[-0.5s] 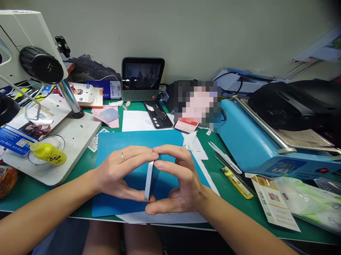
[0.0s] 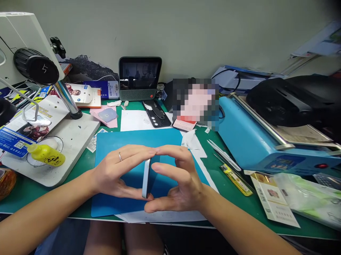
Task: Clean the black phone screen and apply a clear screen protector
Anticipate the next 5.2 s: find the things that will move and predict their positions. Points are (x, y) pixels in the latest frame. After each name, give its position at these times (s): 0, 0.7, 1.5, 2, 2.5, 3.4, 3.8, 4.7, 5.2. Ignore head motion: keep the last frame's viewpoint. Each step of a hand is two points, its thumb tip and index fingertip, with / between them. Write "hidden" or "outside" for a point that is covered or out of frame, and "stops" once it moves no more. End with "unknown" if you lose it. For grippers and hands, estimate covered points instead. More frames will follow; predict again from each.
black smartphone: (146, 178) (149, 180) (151, 182) (151, 182) (150, 182) (150, 179) (148, 171) (156, 172) (152, 172)
clear screen protector: hidden hidden hidden (156, 180) (156, 180) (159, 178) (177, 174) (153, 138) (151, 142)
left hand: (156, 200)/(163, 153) (156, 203)/(164, 156) (158, 207)/(167, 159) (158, 204)/(166, 160) (158, 203)/(164, 162) (157, 202)/(164, 158) (152, 198)/(155, 152) (139, 184)/(141, 156) (135, 182)/(132, 159)
right hand: (144, 211)/(153, 168) (146, 218)/(154, 171) (145, 218)/(156, 171) (147, 218)/(159, 172) (149, 215)/(159, 176) (150, 208)/(154, 161) (166, 200)/(187, 148) (165, 149)/(162, 121) (185, 139)/(185, 140)

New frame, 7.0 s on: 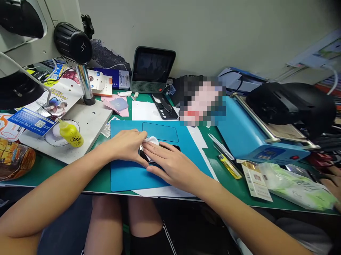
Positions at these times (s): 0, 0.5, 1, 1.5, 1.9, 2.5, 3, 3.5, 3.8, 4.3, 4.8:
white cleaning cloth: (150, 145) (152, 146) (152, 146) (165, 157) (165, 157) (167, 155) (167, 154) (171, 156) (168, 157) (157, 147) (177, 150)
left hand: (149, 166)/(141, 146) (149, 166)/(143, 145) (148, 166)/(143, 145) (148, 167)/(142, 143) (149, 166)/(140, 143) (156, 158)/(151, 136) (162, 152)/(158, 149) (162, 148)/(160, 149) (153, 147)/(154, 149) (147, 132)/(151, 134) (147, 132)/(148, 135)
right hand: (147, 166)/(141, 148) (147, 166)/(144, 151) (145, 171)/(145, 153) (157, 184)/(157, 157) (167, 158)/(167, 153) (172, 150)/(164, 141) (170, 150)/(165, 142) (177, 149)/(173, 140) (178, 149)/(171, 145) (137, 179)/(146, 142) (160, 171)/(167, 140)

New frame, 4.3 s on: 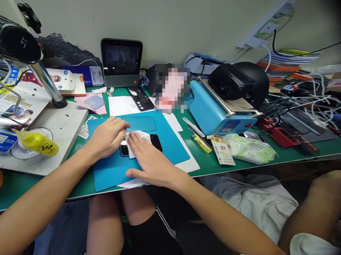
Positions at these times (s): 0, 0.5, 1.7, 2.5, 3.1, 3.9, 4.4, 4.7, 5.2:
white cleaning cloth: (137, 142) (154, 141) (143, 140) (143, 139) (140, 149) (128, 149) (151, 143) (155, 144) (159, 149)
left hand: (123, 129)/(128, 130) (124, 129)/(126, 132) (120, 126)/(123, 132) (121, 124)/(122, 133) (120, 125)/(122, 133) (118, 122)/(120, 131) (118, 121)/(120, 131) (119, 121)/(120, 132) (121, 121)/(121, 133)
right hand: (121, 177)/(126, 139) (142, 163)/(146, 133) (139, 174)/(133, 136) (144, 172)/(133, 136) (139, 186)/(127, 145) (122, 201)/(118, 149) (144, 178)/(144, 139) (150, 176)/(147, 142) (151, 183)/(149, 143)

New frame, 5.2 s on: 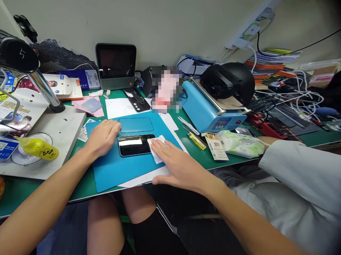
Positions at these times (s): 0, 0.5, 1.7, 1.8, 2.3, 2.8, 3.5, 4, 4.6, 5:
white cleaning cloth: (157, 149) (158, 149) (140, 144) (142, 147) (136, 145) (143, 147) (127, 145) (127, 149) (129, 149) (157, 149)
right hand: (151, 183)/(148, 143) (153, 184)/(149, 144) (140, 184)/(131, 144) (139, 185)/(129, 145) (138, 183)/(130, 144) (141, 179)/(131, 144) (115, 184)/(119, 142) (114, 184)/(120, 142) (119, 197)/(119, 148) (160, 157)/(150, 154)

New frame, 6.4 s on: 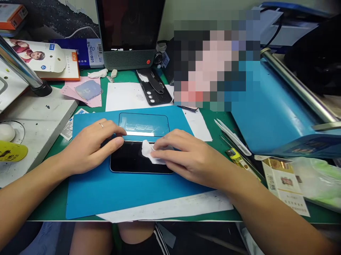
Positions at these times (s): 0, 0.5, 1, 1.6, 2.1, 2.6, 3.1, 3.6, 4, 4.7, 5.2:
white cleaning cloth: (152, 152) (156, 151) (150, 155) (135, 148) (132, 157) (130, 159) (141, 146) (144, 147) (164, 152) (132, 151) (138, 153)
left hand: (121, 139)/(125, 138) (122, 137)/(126, 139) (122, 136)/(126, 140) (116, 127)/(121, 133) (117, 128)/(121, 134) (117, 128)/(122, 135) (117, 127)/(121, 134) (116, 127)/(122, 132) (115, 128)/(123, 130) (112, 125)/(120, 126) (108, 120)/(111, 126)
right hand: (161, 155)/(152, 157) (163, 154)/(156, 154) (153, 156)/(148, 156) (143, 153)/(135, 149) (140, 162)/(131, 160) (140, 167)/(130, 161) (149, 148)/(139, 145) (151, 155)/(140, 150) (176, 166)/(164, 161) (133, 168)/(129, 157) (134, 173)/(132, 156)

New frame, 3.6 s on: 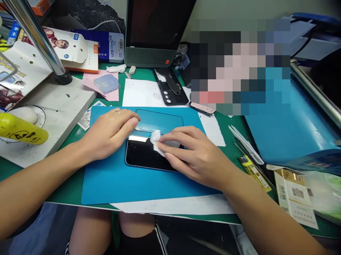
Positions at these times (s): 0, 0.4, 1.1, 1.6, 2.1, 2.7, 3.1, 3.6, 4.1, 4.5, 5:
white cleaning cloth: (159, 142) (179, 149) (148, 145) (154, 147) (165, 152) (160, 112) (172, 115) (162, 124) (155, 121) (148, 127) (161, 120)
left hand: (136, 119)/(138, 126) (136, 120)/(139, 124) (133, 117)/(136, 120) (129, 112)/(129, 118) (128, 112)/(128, 119) (129, 123)/(131, 111) (136, 130)/(140, 105) (136, 131)/(141, 109) (137, 130)/(141, 111) stops
right hand: (165, 151)/(154, 146) (191, 164)/(178, 158) (148, 161)/(143, 151) (149, 167)/(146, 150) (156, 172)/(154, 150) (172, 110)/(164, 111) (173, 112)/(169, 110) (159, 120)/(153, 123) (160, 122)/(155, 124) (155, 128)/(149, 133) (166, 119)/(162, 118)

